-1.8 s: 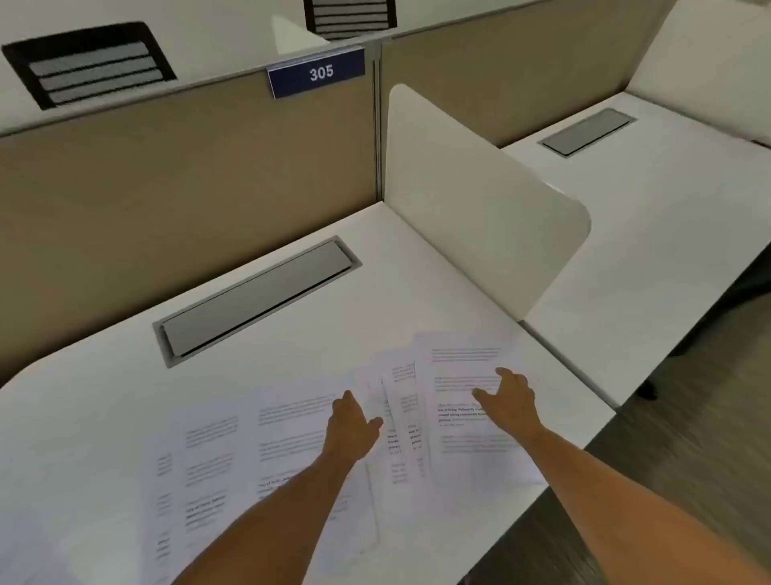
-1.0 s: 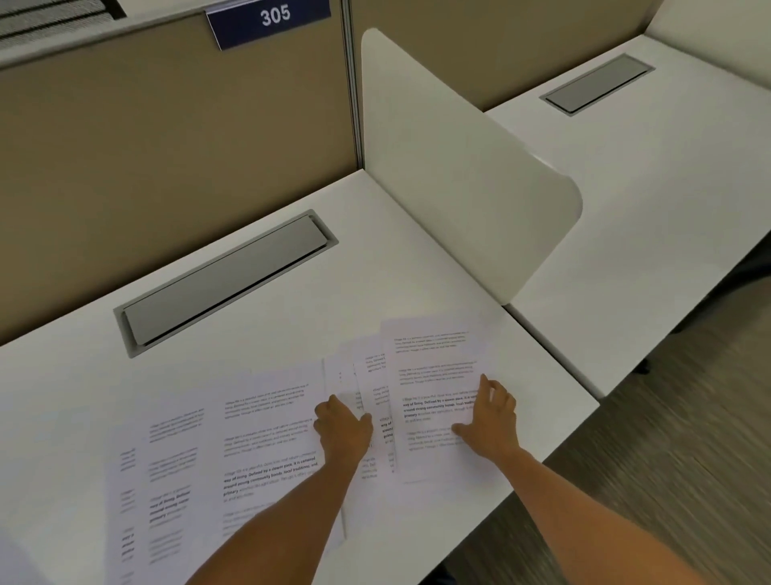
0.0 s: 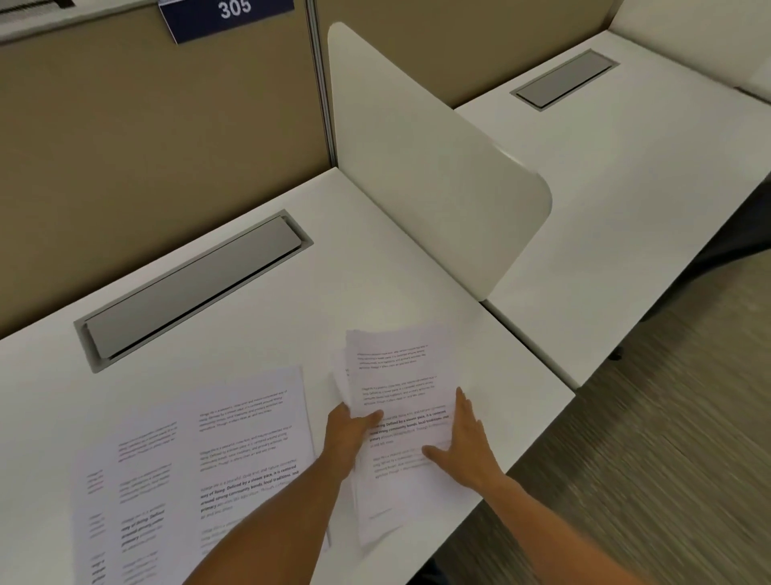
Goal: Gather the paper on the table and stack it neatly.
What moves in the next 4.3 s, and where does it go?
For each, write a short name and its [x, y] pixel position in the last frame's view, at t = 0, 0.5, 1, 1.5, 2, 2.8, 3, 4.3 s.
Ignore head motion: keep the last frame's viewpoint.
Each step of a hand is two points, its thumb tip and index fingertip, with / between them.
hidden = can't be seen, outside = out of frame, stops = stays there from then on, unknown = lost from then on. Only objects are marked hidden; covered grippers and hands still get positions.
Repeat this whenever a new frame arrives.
stack of printed paper sheets: [401, 425] [379, 402] [299, 428] [241, 522] [231, 507] [230, 492] [229, 498] [125, 538]
left hand: [385, 415]/[374, 403] [363, 408]/[357, 383] [245, 464]/[241, 434] [186, 537]/[188, 512] [172, 510]/[181, 492] [185, 491]/[150, 498] [178, 497]/[149, 502] [41, 566]/[38, 548]
right hand: [421, 445]/[458, 389] [436, 399]/[453, 374] [340, 444]/[343, 417] [272, 514]/[265, 500] [262, 504]/[262, 487] [255, 471]/[305, 433] [254, 477]/[287, 452] [157, 507]/[158, 485]

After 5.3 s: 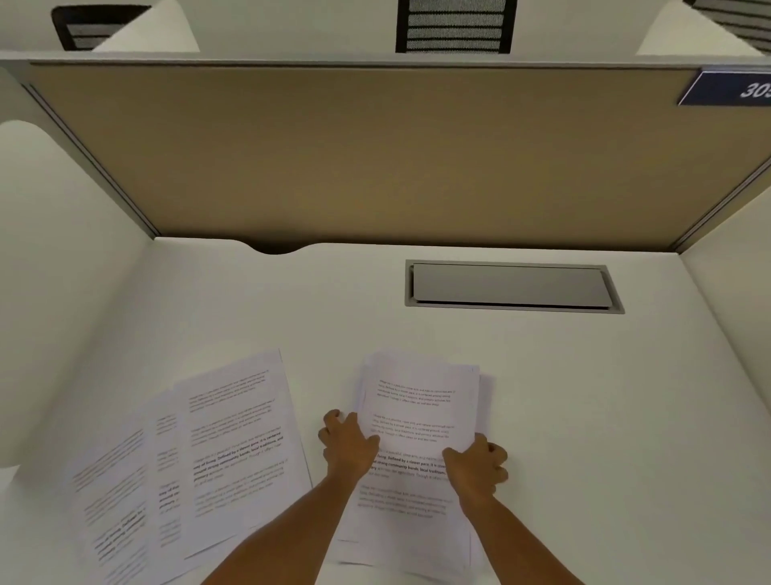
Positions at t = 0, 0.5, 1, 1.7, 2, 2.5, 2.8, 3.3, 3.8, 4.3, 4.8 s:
stack of printed paper sheets: [414, 458] [407, 457] [413, 465] [338, 482] [263, 493] [215, 471] [222, 469] [223, 469] [226, 477] [150, 494] [123, 528]
left hand: [379, 433]/[355, 417] [377, 433]/[357, 419] [383, 445]/[381, 426] [287, 490]/[287, 465] [213, 493]/[210, 470] [166, 471]/[163, 461] [173, 475]/[156, 462] [182, 461]/[145, 464] [189, 477]/[195, 458] [99, 502]/[111, 480] [75, 544]/[64, 527]
right hand: [447, 454]/[470, 441] [445, 448]/[475, 433] [444, 446]/[461, 442] [378, 474]/[384, 454] [288, 468]/[290, 449] [240, 439]/[239, 427] [249, 435]/[259, 423] [251, 428]/[291, 396] [248, 454]/[260, 430] [184, 457]/[184, 430] [156, 484]/[155, 469]

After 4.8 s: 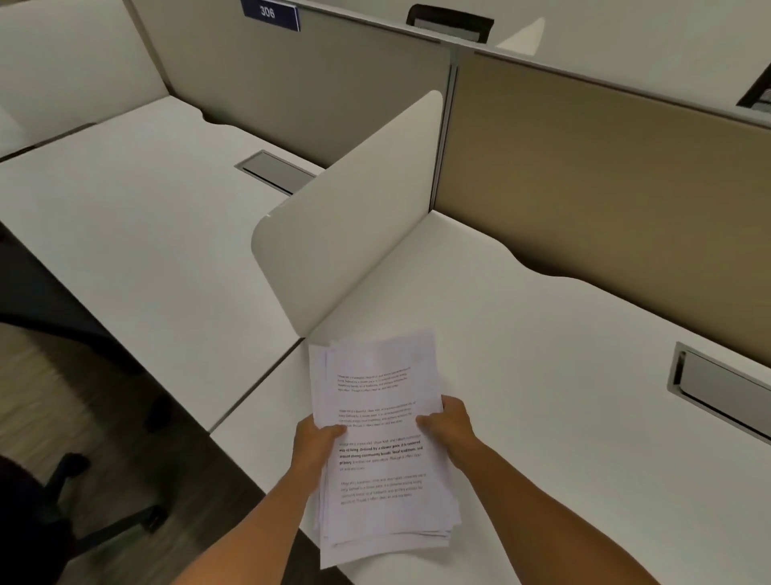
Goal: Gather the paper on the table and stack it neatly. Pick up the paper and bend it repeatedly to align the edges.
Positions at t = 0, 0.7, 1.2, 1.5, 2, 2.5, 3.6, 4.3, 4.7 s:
stack of printed paper sheets: [383, 441] [381, 447] [382, 448] [387, 436] [535, 431] [732, 578] outside outside outside
left hand: [348, 429]/[344, 411] [345, 430]/[331, 419] [348, 431]/[339, 416] [354, 420]/[346, 402] [482, 426]/[478, 394] [658, 547]/[651, 515] outside/[732, 537] [702, 571]/[718, 560] outside/[699, 548]
right hand: [419, 423]/[417, 409] [420, 423]/[434, 415] [414, 425]/[431, 409] [421, 423]/[426, 405] [581, 470]/[591, 447] outside outside outside outside

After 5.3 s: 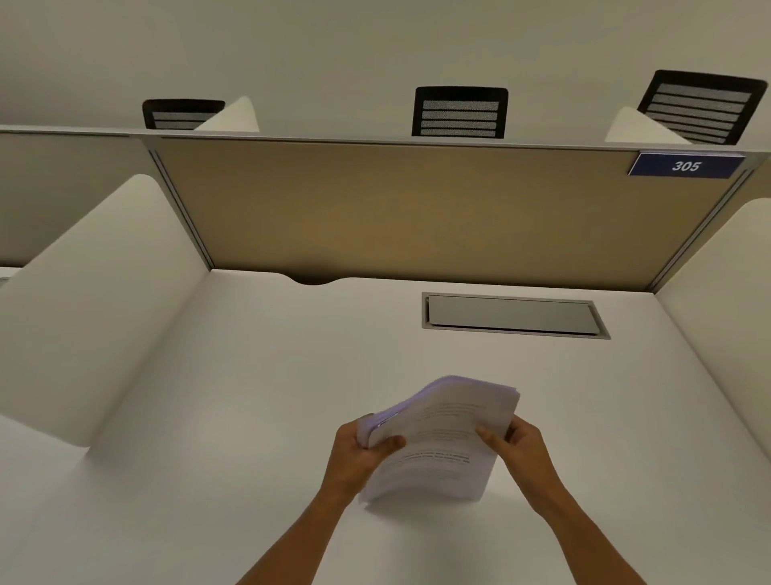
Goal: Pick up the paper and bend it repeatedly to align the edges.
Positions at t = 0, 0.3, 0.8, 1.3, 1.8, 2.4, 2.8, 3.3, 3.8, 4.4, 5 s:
stack of printed paper sheets: [436, 440] [439, 443] [438, 442] [436, 431] [439, 451] [420, 449] [418, 452] [420, 454] [420, 454] [416, 456] [442, 435]
left hand: [405, 435]/[398, 420] [408, 433]/[401, 409] [412, 442]/[403, 416] [371, 384]/[365, 357] [383, 409]/[387, 415] [354, 438]/[358, 435] [355, 444]/[357, 434] [357, 442]/[364, 430] [350, 444]/[358, 430] [350, 454]/[355, 440] [365, 404]/[359, 379]
right hand: [477, 426]/[475, 415] [485, 432]/[482, 419] [469, 443]/[468, 427] [470, 426]/[471, 428] [467, 443]/[473, 448] [484, 450]/[483, 438] [478, 451]/[478, 443] [480, 448]/[473, 434] [485, 452]/[480, 442] [478, 466]/[476, 456] [495, 404]/[490, 414]

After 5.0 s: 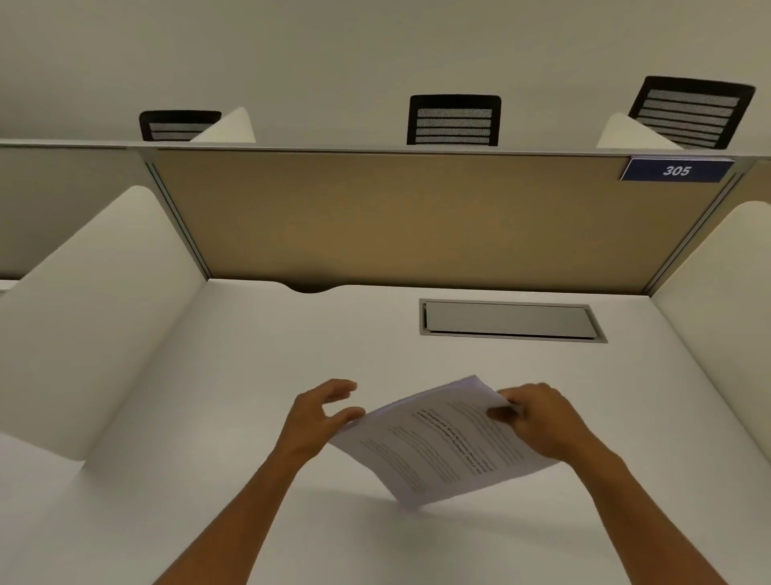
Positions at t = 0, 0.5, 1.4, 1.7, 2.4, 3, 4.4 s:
stack of printed paper sheets: [440, 443] [438, 434] [419, 434] [419, 435] [418, 433] [421, 435] [417, 448]
left hand: [362, 412]/[357, 388] [413, 408]/[417, 409] [381, 416]/[378, 424] [384, 428]/[385, 426] [378, 440]/[380, 427] [379, 449]/[379, 433] [374, 424]/[380, 419]
right hand: [493, 410]/[487, 421] [462, 396]/[455, 393] [466, 424]/[459, 422] [463, 436]/[453, 438] [461, 436]/[450, 432] [465, 441]/[452, 437] [484, 430]/[483, 442]

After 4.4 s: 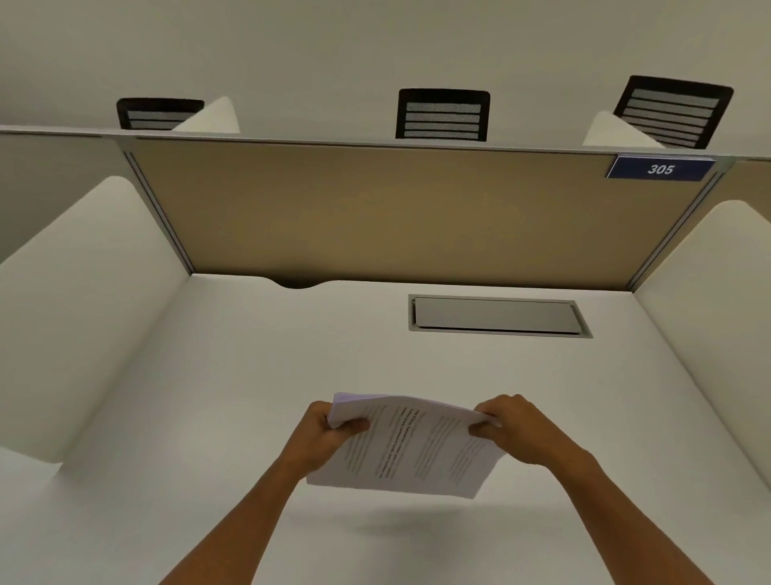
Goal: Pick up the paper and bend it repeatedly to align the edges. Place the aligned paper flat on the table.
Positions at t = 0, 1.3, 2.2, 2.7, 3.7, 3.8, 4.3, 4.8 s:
stack of printed paper sheets: [407, 445] [396, 446] [406, 450] [406, 449] [406, 452] [401, 452] [354, 431] [297, 411]
left hand: [364, 422]/[369, 416] [347, 450]/[342, 434] [352, 460]/[350, 438] [356, 476]/[352, 456] [350, 432]/[349, 438] [345, 430]/[347, 435] [298, 422]/[304, 427] [242, 420]/[250, 420]
right hand: [474, 425]/[473, 437] [458, 452]/[451, 446] [467, 465]/[461, 460] [467, 466]/[460, 469] [454, 402]/[449, 404] [454, 394]/[450, 397] [428, 376]/[422, 378] [346, 410]/[343, 406]

